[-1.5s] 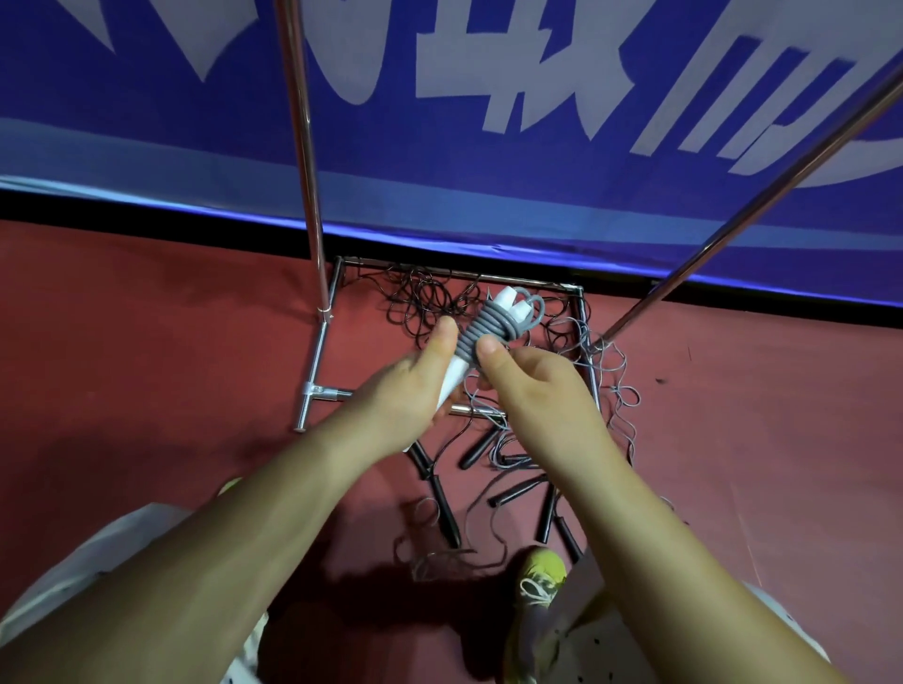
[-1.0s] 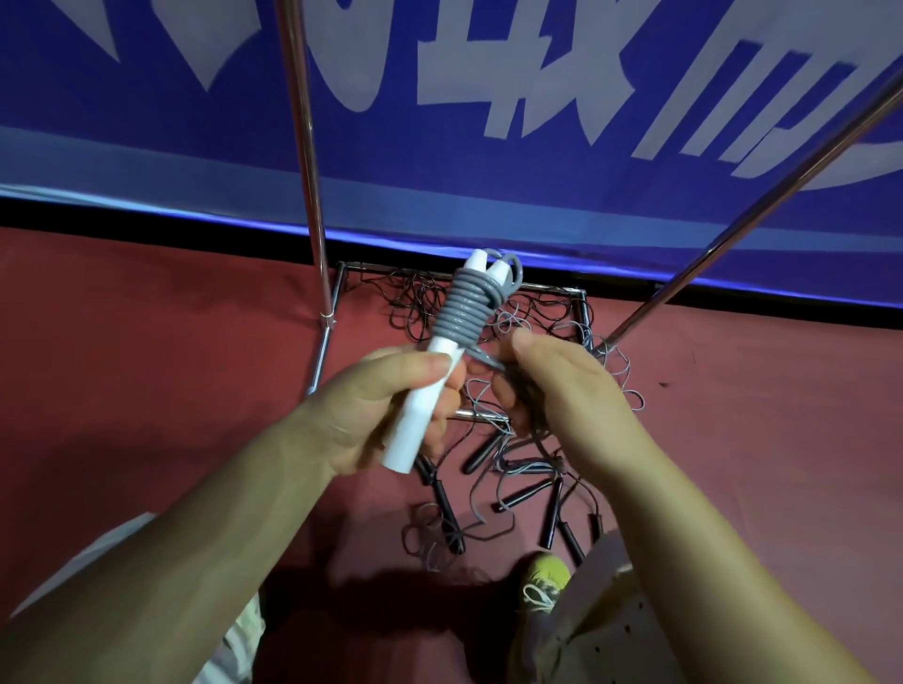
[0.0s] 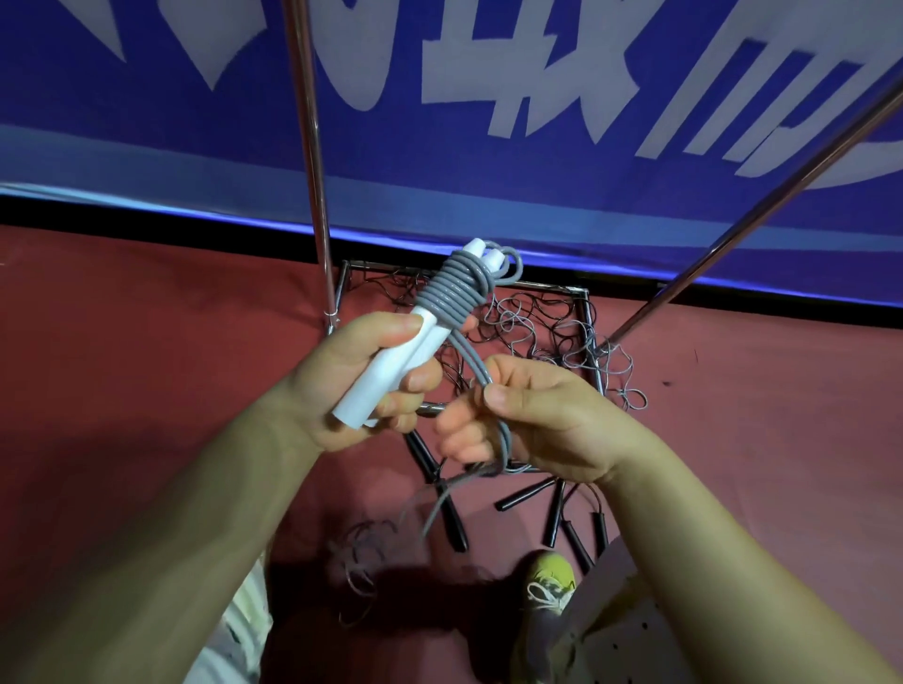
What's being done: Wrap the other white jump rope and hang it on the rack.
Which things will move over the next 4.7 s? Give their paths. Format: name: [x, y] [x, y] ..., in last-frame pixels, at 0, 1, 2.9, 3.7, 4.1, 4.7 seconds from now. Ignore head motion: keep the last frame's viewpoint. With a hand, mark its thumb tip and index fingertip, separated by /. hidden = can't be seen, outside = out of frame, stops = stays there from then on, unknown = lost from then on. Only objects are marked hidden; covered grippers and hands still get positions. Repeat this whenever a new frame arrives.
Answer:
white-handled jump rope with gray cord: [439, 313] [486, 339] [498, 349] [476, 311] [491, 327] [498, 341]
left hand: [439, 344]/[469, 336] [453, 322]/[489, 402] [473, 352]/[489, 396] [445, 314]/[467, 371] [484, 349]/[465, 362] [501, 385]/[503, 339]
right hand: [477, 401]/[475, 399] [488, 342]/[481, 378] [509, 326]/[484, 402] [498, 352]/[508, 384] [492, 332]/[489, 384] [489, 357]/[484, 384]

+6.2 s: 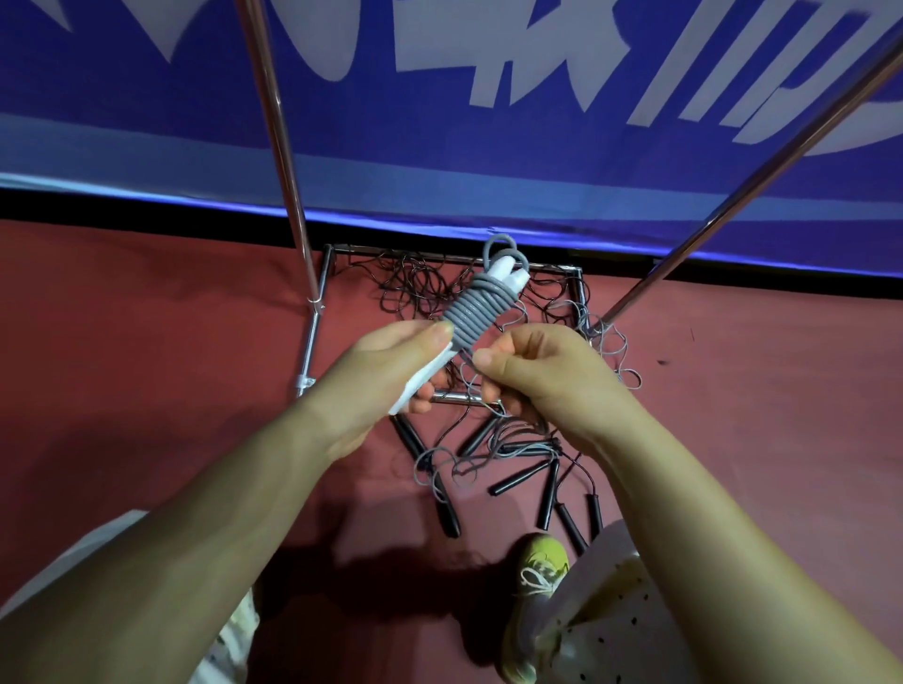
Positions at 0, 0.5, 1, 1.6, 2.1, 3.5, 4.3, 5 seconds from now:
white-handled jump rope with gray cord: [464, 324] [460, 337] [483, 335] [452, 301] [455, 306] [465, 321] [477, 349] [483, 334]
left hand: [447, 327]/[458, 338] [461, 334]/[501, 421] [459, 332]/[491, 364] [424, 303]/[467, 347] [424, 300]/[456, 329] [437, 305]/[466, 368] [453, 355]/[471, 401] [455, 332]/[483, 385]
right hand: [470, 352]/[489, 374] [468, 343]/[474, 370] [475, 344]/[506, 392] [473, 360]/[466, 380] [481, 335]/[488, 378] [466, 342]/[486, 396] [468, 331]/[453, 382] [497, 320]/[474, 376]

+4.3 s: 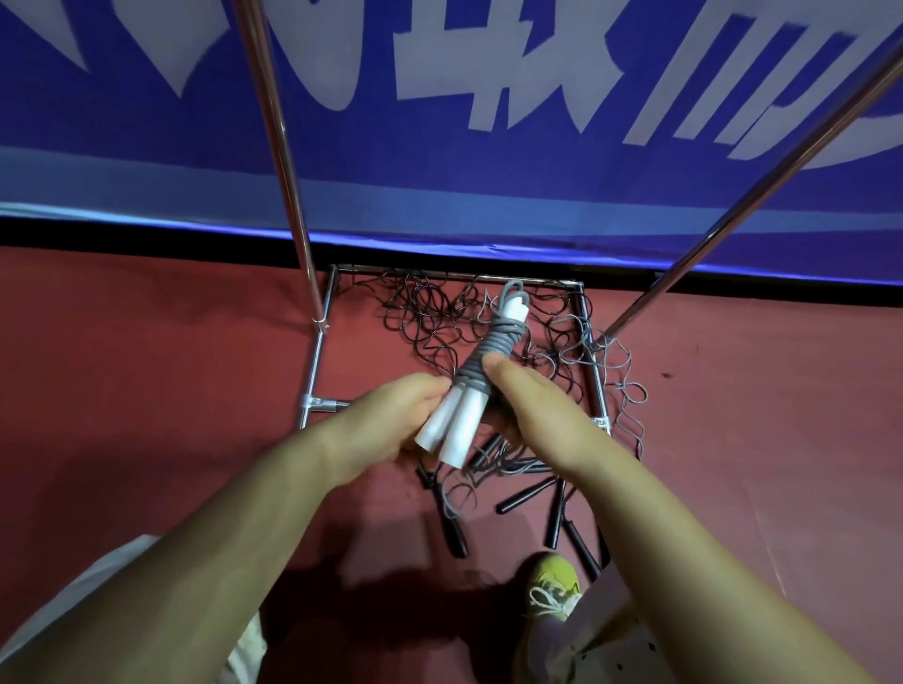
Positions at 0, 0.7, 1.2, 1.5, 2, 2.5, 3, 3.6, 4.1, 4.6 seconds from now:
white-handled jump rope with gray cord: [480, 371] [485, 356] [479, 360] [494, 362] [494, 361] [491, 359] [505, 368] [509, 389] [500, 377] [492, 361]
left hand: [457, 376]/[475, 422] [458, 354]/[486, 406] [456, 362]/[460, 418] [469, 397]/[456, 408] [463, 363]/[533, 449] [460, 349]/[477, 427] [473, 370]/[442, 416] [488, 359]/[524, 456] [457, 354]/[480, 440] [474, 348]/[468, 404]
right hand: [471, 353]/[456, 404] [499, 342]/[478, 397] [489, 348]/[485, 432] [481, 353]/[474, 412] [486, 361]/[469, 419] [501, 357]/[490, 407] [503, 358]/[498, 424] [505, 391]/[494, 420] [515, 394]/[495, 421] [503, 369]/[498, 425]

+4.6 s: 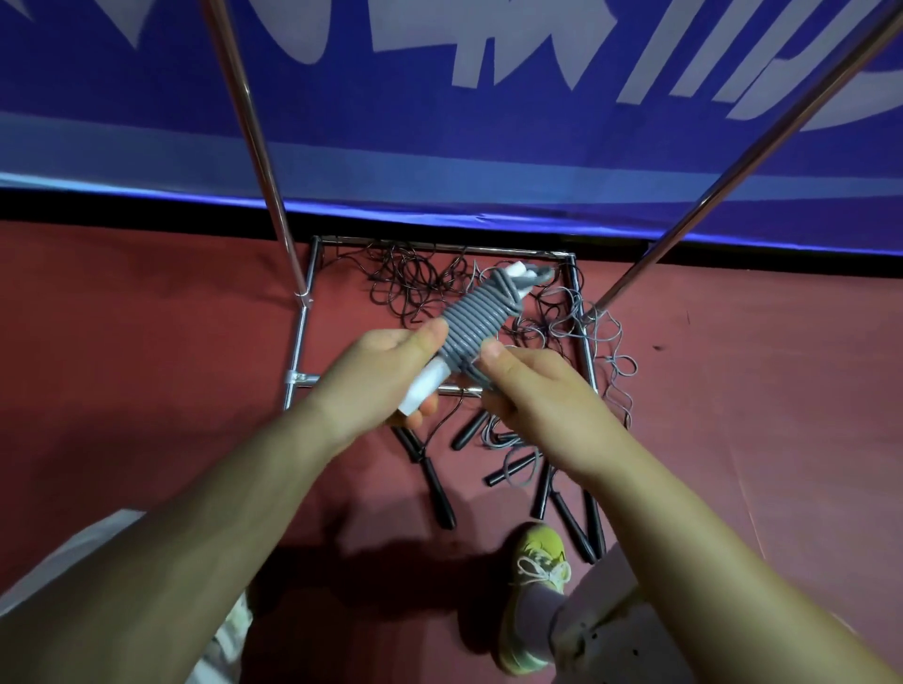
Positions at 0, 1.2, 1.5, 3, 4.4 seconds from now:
white-handled jump rope with gray cord: [467, 330] [496, 350] [480, 352] [486, 350] [437, 309]
left hand: [449, 317]/[443, 376] [478, 352]/[485, 421] [467, 364]/[465, 411] [473, 390]/[464, 343] [412, 338]/[424, 332]
right hand: [476, 339]/[473, 397] [486, 358]/[482, 402] [473, 362]/[495, 406] [473, 341]/[484, 398] [486, 391]/[486, 408]

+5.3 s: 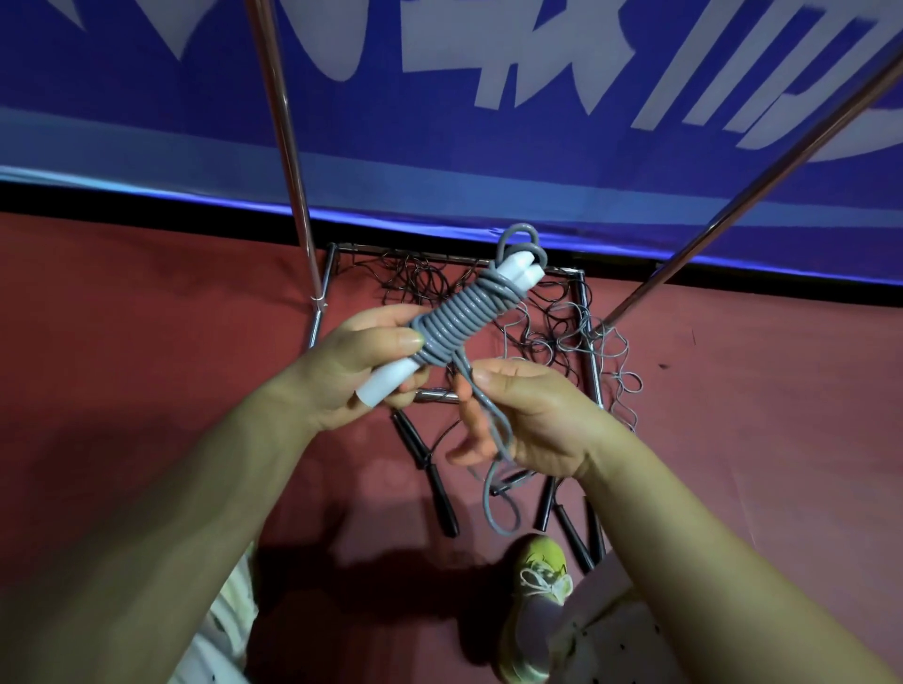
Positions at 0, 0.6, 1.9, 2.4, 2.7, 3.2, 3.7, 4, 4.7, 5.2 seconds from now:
white-handled jump rope with gray cord: [454, 323] [491, 342] [448, 295] [442, 312] [469, 324] [457, 345] [464, 343] [447, 321] [460, 359] [468, 359]
left hand: [432, 359]/[460, 346] [481, 397]/[464, 337] [415, 275]/[461, 329] [409, 285]/[445, 335] [440, 312]/[454, 300] [440, 322]/[457, 393] [442, 325]/[458, 344] [423, 297]/[460, 342] [454, 377]/[454, 352] [458, 401]/[467, 348]
right hand: [452, 374]/[450, 398] [475, 342]/[494, 394] [497, 336]/[456, 357] [465, 364]/[474, 384] [475, 342]/[465, 379] [454, 338]/[455, 373] [466, 346]/[466, 378] [476, 365]/[460, 372] [461, 345]/[446, 393] [470, 348]/[470, 379]

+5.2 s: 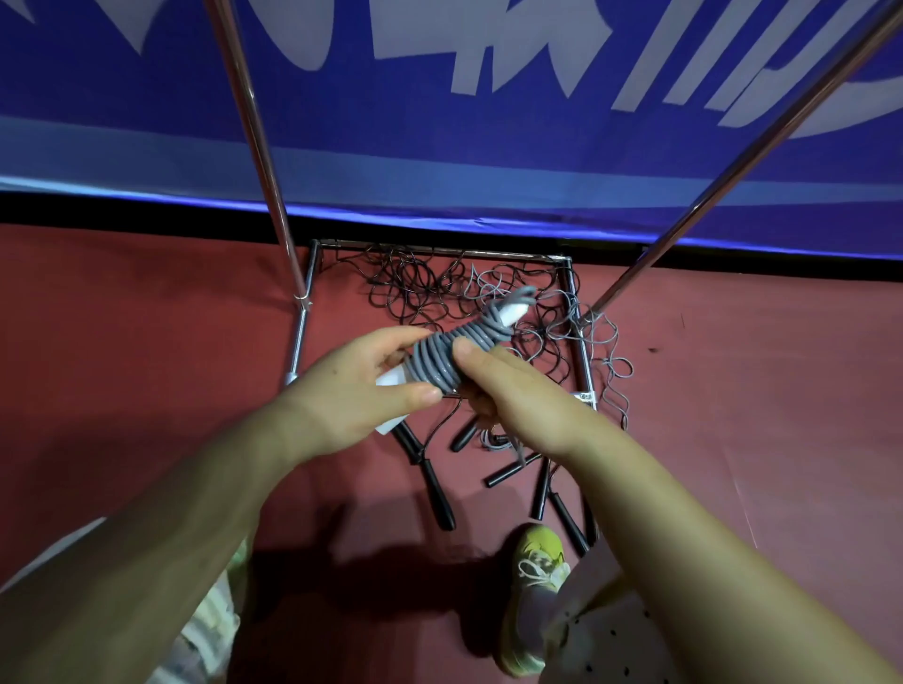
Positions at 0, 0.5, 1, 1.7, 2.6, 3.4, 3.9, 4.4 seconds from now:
white-handled jump rope with gray cord: [450, 354] [442, 352] [435, 349] [447, 368] [466, 360] [452, 375] [440, 381] [387, 328]
left hand: [441, 397]/[449, 343] [433, 387]/[426, 334] [415, 333]/[441, 336] [444, 373]/[456, 353] [451, 386]/[455, 328] [444, 343]/[441, 412] [442, 369]/[456, 361] [378, 307]/[410, 328]
right hand: [452, 342]/[452, 374] [439, 342]/[467, 401] [448, 325]/[410, 367] [453, 343]/[453, 397] [464, 336]/[459, 381] [451, 371]/[489, 412] [455, 350]/[448, 414] [489, 395]/[511, 385]

